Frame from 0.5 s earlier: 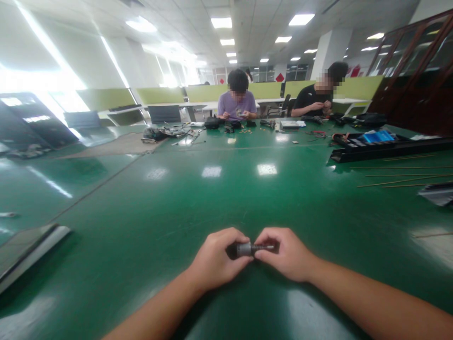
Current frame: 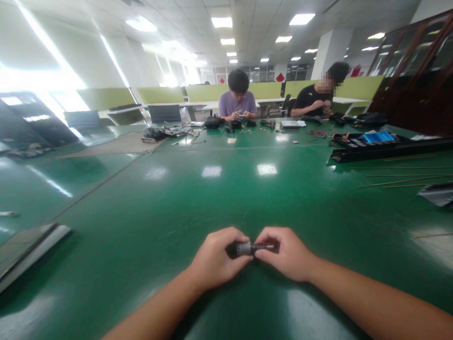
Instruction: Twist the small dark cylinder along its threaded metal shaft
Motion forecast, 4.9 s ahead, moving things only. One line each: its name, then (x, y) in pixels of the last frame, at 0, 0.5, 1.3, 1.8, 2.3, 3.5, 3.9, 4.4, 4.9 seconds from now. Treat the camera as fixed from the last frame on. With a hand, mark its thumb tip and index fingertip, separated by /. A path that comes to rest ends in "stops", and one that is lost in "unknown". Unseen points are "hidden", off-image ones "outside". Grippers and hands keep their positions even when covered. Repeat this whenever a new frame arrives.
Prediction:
left hand: (247, 256)/(248, 246) (248, 256)/(247, 245) (247, 254)/(247, 245) (248, 254)/(247, 243) (247, 253)/(247, 243) (247, 251)/(246, 241) stops

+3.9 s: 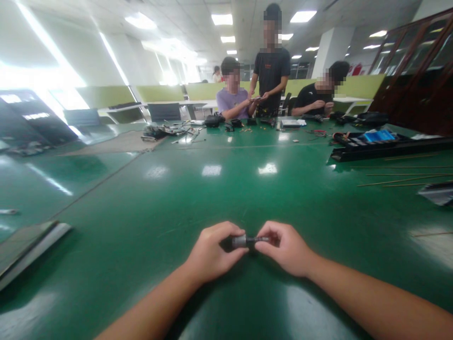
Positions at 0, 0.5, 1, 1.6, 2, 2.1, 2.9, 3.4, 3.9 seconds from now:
small gear motor with threaded shaft: (239, 242) (239, 241) (238, 240) (236, 237) (236, 237) (236, 237) (234, 236) stops
left hand: (245, 248)/(245, 238) (244, 248)/(244, 237) (243, 246)/(243, 236) (242, 245)/(242, 233) (242, 245)/(241, 233) (242, 244)/(241, 233) stops

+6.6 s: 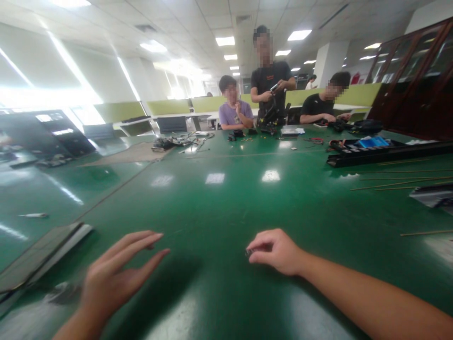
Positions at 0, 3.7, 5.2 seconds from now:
small gear motor with threaded shaft: hidden (136, 229) (245, 238)
left hand: (162, 254)/(159, 237) (162, 229)/(151, 220) (249, 244)/(250, 234)
right hand: (247, 260)/(246, 255) (249, 268)/(242, 257) (258, 244)/(253, 233)

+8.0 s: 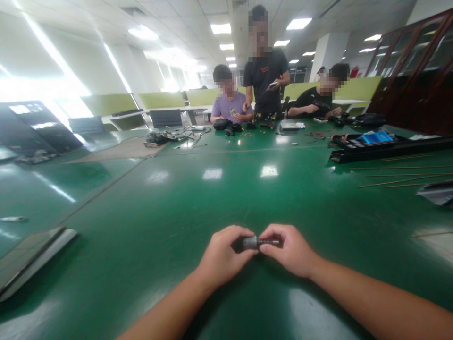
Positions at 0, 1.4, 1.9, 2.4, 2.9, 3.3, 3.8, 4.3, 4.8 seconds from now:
small gear motor with threaded shaft: (251, 243) (248, 241) (247, 241) (245, 238) (243, 236) (242, 235) (241, 234) stops
small dark cylinder: (263, 242) (265, 239) (265, 239) (266, 236) (268, 235) stops
left hand: (254, 250)/(254, 240) (253, 248)/(252, 237) (252, 248)/(251, 236) (250, 246)/(249, 235) (249, 243)/(248, 232) (247, 243)/(246, 231) (246, 242)/(245, 230) stops
right hand: (262, 247)/(260, 245) (262, 245)/(262, 244) (262, 244)/(263, 244) (264, 241)/(264, 241) (265, 239)/(265, 239) stops

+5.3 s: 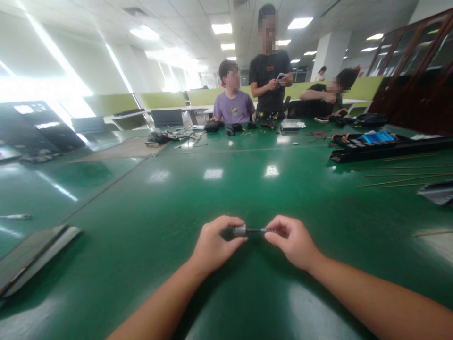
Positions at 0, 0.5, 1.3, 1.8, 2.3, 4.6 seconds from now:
small gear motor with threaded shaft: (239, 230) (232, 221) (193, 217) hidden hidden hidden
left hand: (244, 237)/(244, 227) (237, 227)/(234, 216) (206, 224)/(199, 212) unknown
right hand: (266, 234)/(267, 234) (269, 224)/(271, 229) (267, 221)/(273, 242) (262, 226)/(269, 243) (257, 238)/(261, 242) (253, 260)/(254, 264)

